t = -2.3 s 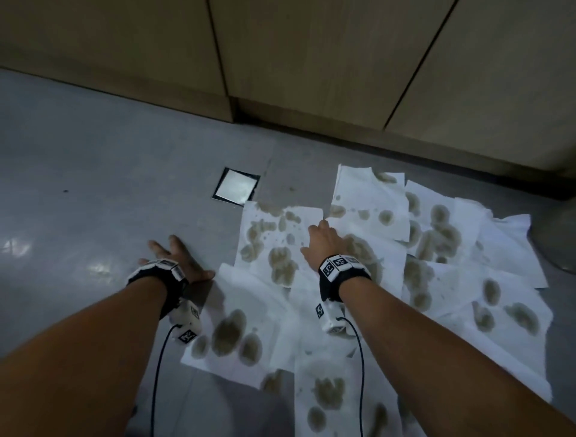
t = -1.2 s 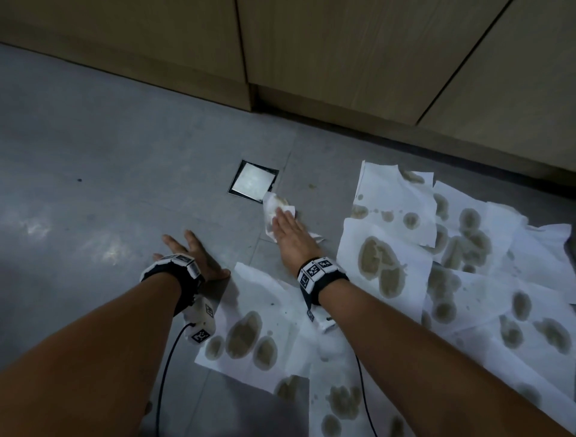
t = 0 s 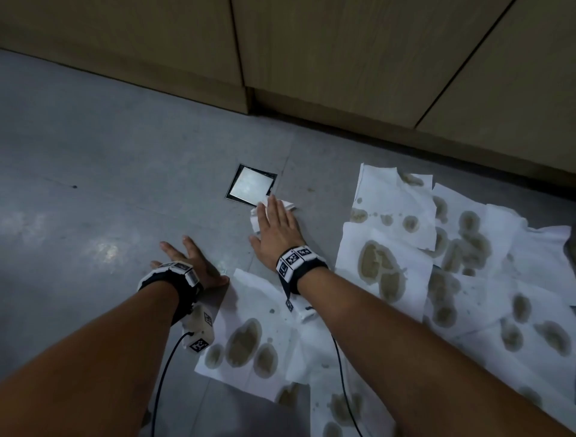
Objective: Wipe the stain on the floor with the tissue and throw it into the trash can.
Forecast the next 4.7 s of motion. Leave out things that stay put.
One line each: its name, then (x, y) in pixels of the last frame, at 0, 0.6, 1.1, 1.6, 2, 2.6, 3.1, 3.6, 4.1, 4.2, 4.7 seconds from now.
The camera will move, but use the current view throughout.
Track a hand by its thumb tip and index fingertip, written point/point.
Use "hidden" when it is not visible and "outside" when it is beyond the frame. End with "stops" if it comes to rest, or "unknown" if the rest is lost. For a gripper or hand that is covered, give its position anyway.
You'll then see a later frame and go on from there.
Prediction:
white tissue with many small brown stains: (270, 211) (312, 194) (315, 179) (315, 160) (305, 155) (311, 143) (325, 145) (345, 163) (340, 182) (335, 189) (335, 202)
right hand: (251, 236)/(262, 203) (285, 217)/(307, 192) (287, 194)/(312, 177) (286, 171)/(312, 156) (275, 171)/(301, 152) (284, 156)/(307, 141) (300, 156)/(322, 144) (317, 179)/(341, 163) (312, 193)/(336, 178) (308, 204)/(331, 187) (305, 218)/(332, 200)

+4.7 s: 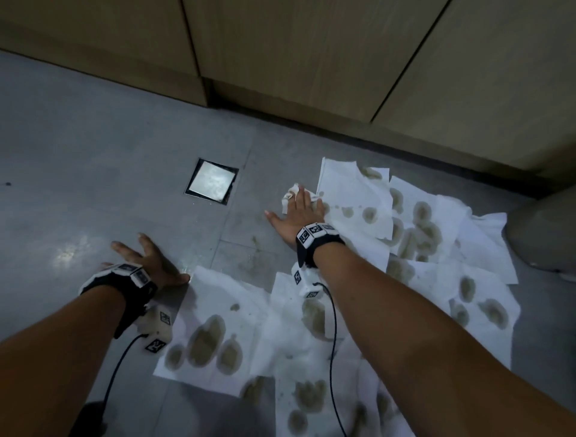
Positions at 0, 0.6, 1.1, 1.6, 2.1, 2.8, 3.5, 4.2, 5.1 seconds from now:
white tissue with many small brown stains: (297, 196) (283, 219) (270, 215) (243, 218) (240, 223) (248, 239) (255, 255) (260, 241) (267, 259)
right hand: (267, 212)/(294, 194) (251, 243)/(280, 216) (229, 239)/(264, 211) (205, 254)/(237, 217) (203, 256)/(232, 222) (204, 272)/(238, 239) (218, 296)/(246, 259) (227, 271)/(252, 240) (240, 298)/(265, 268)

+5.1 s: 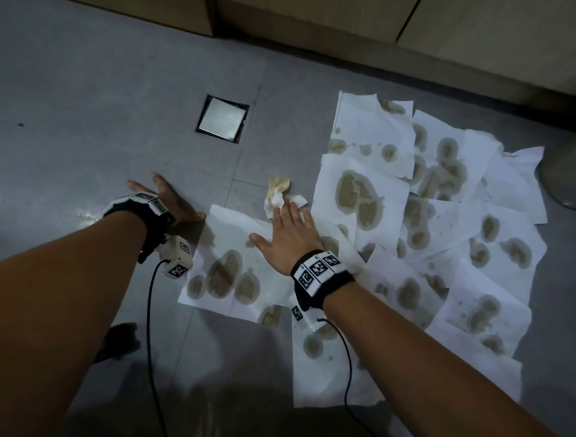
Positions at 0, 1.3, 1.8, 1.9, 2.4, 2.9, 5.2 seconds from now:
white tissue with many small brown stains: (282, 196) (290, 198) (271, 207) (271, 206) (291, 201) (285, 194) hidden
left hand: (204, 216)/(151, 172) (204, 216)/(151, 172) (205, 216)/(151, 171) (207, 216)/(151, 171) (205, 216)/(152, 172) (205, 214)/(151, 172) (172, 247)/(148, 199)
right hand: (255, 232)/(279, 206) (265, 228)/(286, 200) (240, 250)/(262, 212) (238, 244)/(261, 208) (260, 239)/(282, 206) (284, 207)/(282, 194) (298, 143)/(326, 110)

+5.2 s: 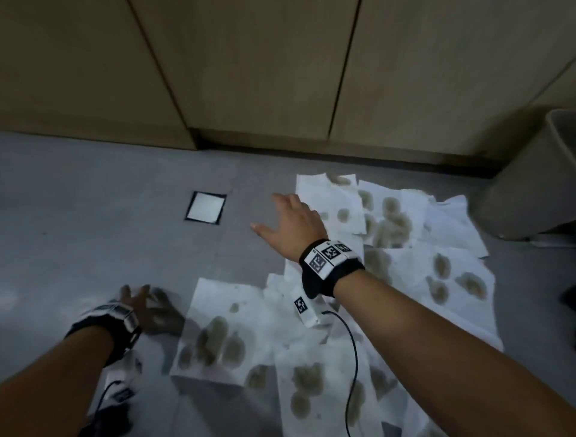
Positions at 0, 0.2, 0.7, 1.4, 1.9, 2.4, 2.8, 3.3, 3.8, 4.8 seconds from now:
white tissue with three oval brown stains: (223, 332) (223, 332) (225, 329) (212, 332) (225, 323) (246, 311) (241, 310) (253, 316) (239, 328) (219, 327)
left hand: (164, 320)/(145, 280) (145, 317)/(138, 270) (165, 357)/(156, 286) (168, 357)/(156, 284) (168, 357)/(155, 285) (168, 357)/(156, 285) stops
right hand: (254, 222)/(275, 195) (222, 267)/(242, 241) (239, 310)/(248, 291) (211, 352)/(212, 324) (203, 360)/(211, 325) (224, 346)/(248, 312) (219, 349)/(241, 312) (248, 340)/(256, 313) (236, 359)/(230, 326) (195, 378)/(210, 330)

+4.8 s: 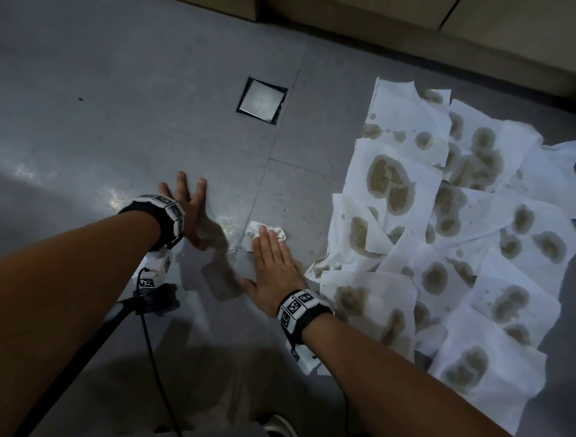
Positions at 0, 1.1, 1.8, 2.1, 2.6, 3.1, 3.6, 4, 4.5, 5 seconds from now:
white tissue with three oval brown stains: (265, 235) (246, 254) (246, 251) (245, 255) (262, 244) (293, 248) (295, 247) (298, 249) (282, 251) (274, 248)
left hand: (211, 249)/(200, 179) (201, 252)/(202, 181) stops
right hand: (241, 277)/(258, 236) (216, 293)/(222, 250) (229, 280)/(229, 250) (218, 294)/(225, 251) (244, 290)/(256, 246) (268, 288)/(288, 248) (276, 283)/(289, 246) (271, 287)/(291, 249) (253, 296)/(275, 255) (251, 285)/(267, 247)

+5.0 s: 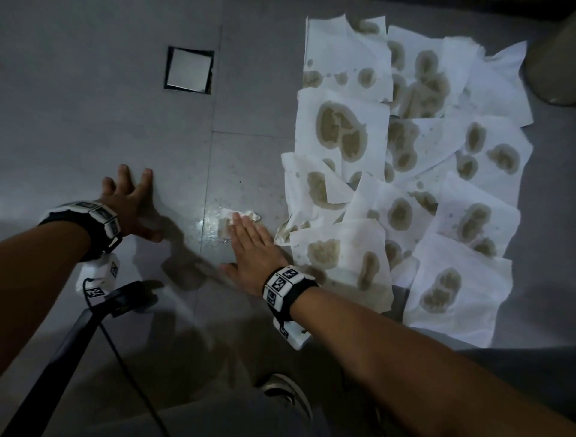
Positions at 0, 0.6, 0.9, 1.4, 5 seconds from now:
white tissue with three oval brown stains: (237, 222) (230, 188) (246, 181) (273, 186) hidden
left hand: (162, 242)/(150, 169) (163, 243)/(148, 170) (164, 242)/(148, 169) (164, 242)/(147, 169) (242, 178)/(217, 161)
right hand: (222, 263)/(230, 222) (211, 232)/(223, 193) (219, 219)/(239, 183) (256, 221)/(273, 188) outside

